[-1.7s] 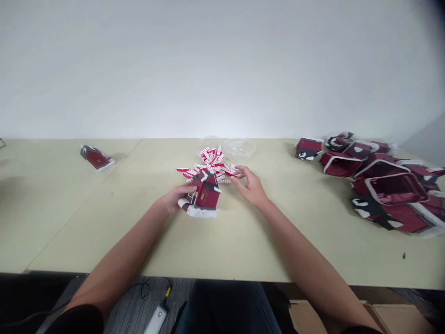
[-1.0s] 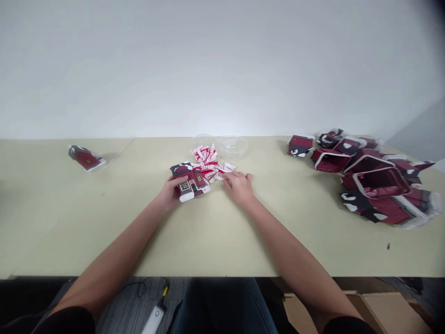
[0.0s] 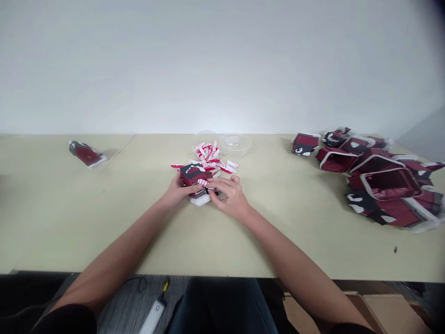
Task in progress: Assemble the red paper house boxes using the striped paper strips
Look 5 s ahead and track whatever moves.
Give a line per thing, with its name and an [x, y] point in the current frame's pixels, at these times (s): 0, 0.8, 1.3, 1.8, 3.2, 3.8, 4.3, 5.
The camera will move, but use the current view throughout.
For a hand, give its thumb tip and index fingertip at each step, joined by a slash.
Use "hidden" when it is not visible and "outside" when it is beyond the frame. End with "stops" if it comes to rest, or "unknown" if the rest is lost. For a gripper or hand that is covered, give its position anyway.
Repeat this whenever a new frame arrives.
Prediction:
red paper house box: [196, 183] [198, 184] [196, 183] [196, 187] [208, 191] [212, 188] stops
red and white striped paper strip: [204, 183] [214, 178] [202, 189] [200, 195] [206, 197] [209, 194] stops
left hand: [203, 186]/[195, 171] [199, 193]/[192, 164] [203, 199]/[190, 161] [205, 207]/[192, 165] [202, 206]/[201, 171] [205, 196]/[201, 180] stops
right hand: [210, 189]/[205, 187] [211, 181]/[217, 172] [204, 190]/[211, 188] [202, 197]/[208, 192] [209, 201]/[214, 178] [213, 198]/[216, 174] stops

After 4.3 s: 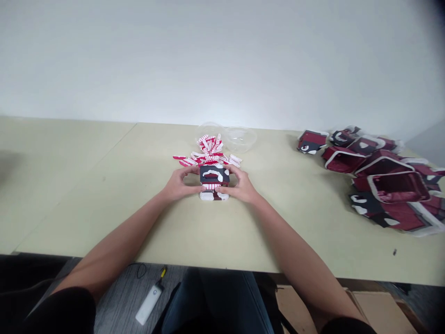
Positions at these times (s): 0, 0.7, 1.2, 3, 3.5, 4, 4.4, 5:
red paper house box: [214, 182] [214, 182] [213, 182] [51, 161] stops
red paper house box: [311, 142] [311, 142] [311, 142] [311, 142] [311, 142] [311, 142] [310, 138] [269, 160]
red and white striped paper strip: [211, 186] [211, 186] [210, 185] [58, 158] stops
left hand: [206, 189]/[204, 174] [207, 188]/[203, 174] [207, 185]/[204, 172] [145, 161]/[94, 139] [216, 176]/[198, 147] [218, 162]/[197, 143] [215, 167]/[201, 150] [233, 196]/[224, 161]

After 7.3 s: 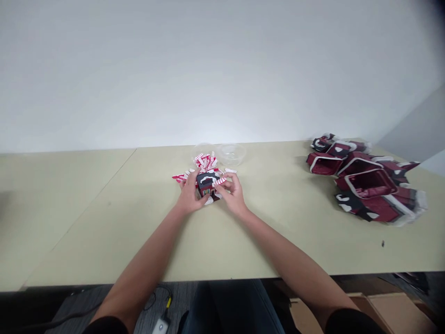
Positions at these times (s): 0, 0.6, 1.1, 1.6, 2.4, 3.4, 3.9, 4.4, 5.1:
red paper house box: [208, 186] [209, 185] [216, 186] [216, 185] [214, 189] [106, 192] [51, 193] hidden hidden
red paper house box: [325, 164] [325, 164] [325, 164] [325, 164] [325, 164] [325, 164] [325, 164] [311, 158] [296, 158]
red and white striped paper strip: [219, 182] [215, 191] [216, 180] [215, 182] [212, 187] hidden hidden hidden hidden
left hand: [208, 195]/[200, 170] [208, 194]/[202, 169] [214, 189]/[204, 173] stops
right hand: [215, 184]/[222, 180] [214, 193]/[219, 189] [220, 183]/[220, 183] [218, 183]/[216, 183] [213, 191]/[219, 172] [229, 175]/[240, 163] [277, 165]/[284, 159] [297, 168]/[303, 162] [303, 163]/[304, 164]

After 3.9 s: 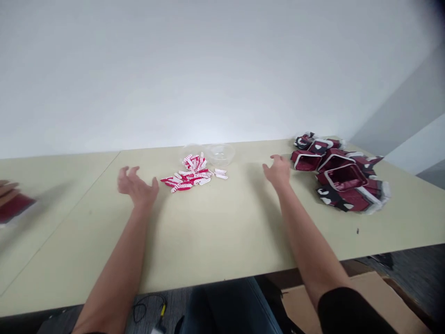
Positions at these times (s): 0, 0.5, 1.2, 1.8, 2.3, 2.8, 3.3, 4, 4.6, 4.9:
red paper house box: [307, 161] [294, 157] [280, 157] [196, 199] [188, 190] [198, 192] [199, 192] [201, 188] [203, 187] [205, 189]
red and white striped paper strip: hidden hidden hidden [220, 177] [222, 175] [222, 200] [221, 208] [214, 204] [208, 194] [204, 192]
left hand: [155, 180]/[138, 168] [170, 182]/[159, 169] [174, 182]/[164, 169] [201, 193]/[198, 180] [197, 185]/[183, 172] [204, 191]/[193, 175] [203, 201]/[190, 171] [201, 194]/[188, 171] [203, 195]/[191, 172] [205, 198]/[197, 176]
right hand: [265, 164]/[271, 158] [283, 166]/[288, 160] [288, 162]/[289, 163] [218, 185]/[214, 191] [227, 180]/[224, 179] [226, 178]/[225, 179] [225, 221]/[216, 204] [221, 206]/[210, 203] [211, 197]/[207, 196] [210, 192]/[208, 194]

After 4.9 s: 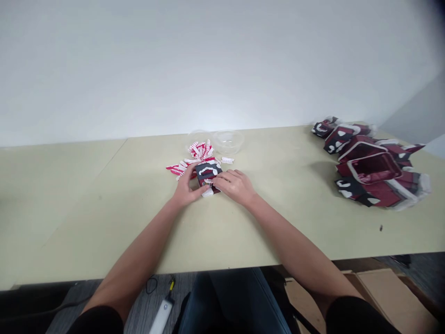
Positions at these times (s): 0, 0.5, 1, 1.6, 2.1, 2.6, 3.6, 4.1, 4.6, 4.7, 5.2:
red paper house box: [208, 176] [214, 178] [213, 178] [214, 178] [213, 178] [212, 182] [193, 168] [129, 179] [39, 194] [39, 194] hidden
red paper house box: [371, 167] [371, 167] [371, 167] [371, 167] [371, 167] [371, 167] [371, 167] [368, 163] [334, 156] [301, 151] [203, 170]
red and white striped paper strip: [209, 181] [214, 173] [216, 168] [214, 173] [214, 174] [209, 178] [192, 171] [120, 178] [49, 185] hidden hidden
left hand: [210, 187]/[202, 164] [212, 183]/[203, 162] [212, 180]/[202, 164] [212, 181]/[202, 164] [213, 182]/[202, 166] [212, 181]/[201, 167] [193, 172]/[176, 154] unknown
right hand: [216, 181]/[213, 182] [218, 178]/[213, 173] [221, 174]/[215, 169] [221, 177]/[215, 176] [220, 177]/[215, 178] [214, 182]/[211, 178] [218, 180]/[230, 151] [336, 171]/[390, 151] [312, 166]/[359, 140] [287, 166]/[323, 136] [209, 192]/[214, 158]

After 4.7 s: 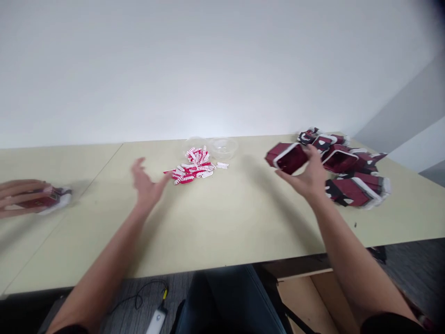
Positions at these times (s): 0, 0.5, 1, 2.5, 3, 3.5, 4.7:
red paper house box: [287, 158] [203, 174] [205, 179] [223, 182] [223, 180] [224, 182] [221, 185]
red and white striped paper strip: hidden hidden hidden [204, 181] [213, 188] [222, 173] [216, 184]
left hand: [173, 172]/[144, 161] [200, 168]/[205, 166] [213, 187]/[199, 172] [205, 184]/[205, 179] [214, 188]/[212, 183] [221, 186]/[211, 170] [218, 187]/[210, 175]
right hand: [276, 171]/[306, 145] [207, 195]/[211, 163] [224, 178]/[226, 169] [220, 183]/[223, 163] [222, 184]/[218, 187] [228, 178]/[225, 175] [218, 186]/[219, 178]

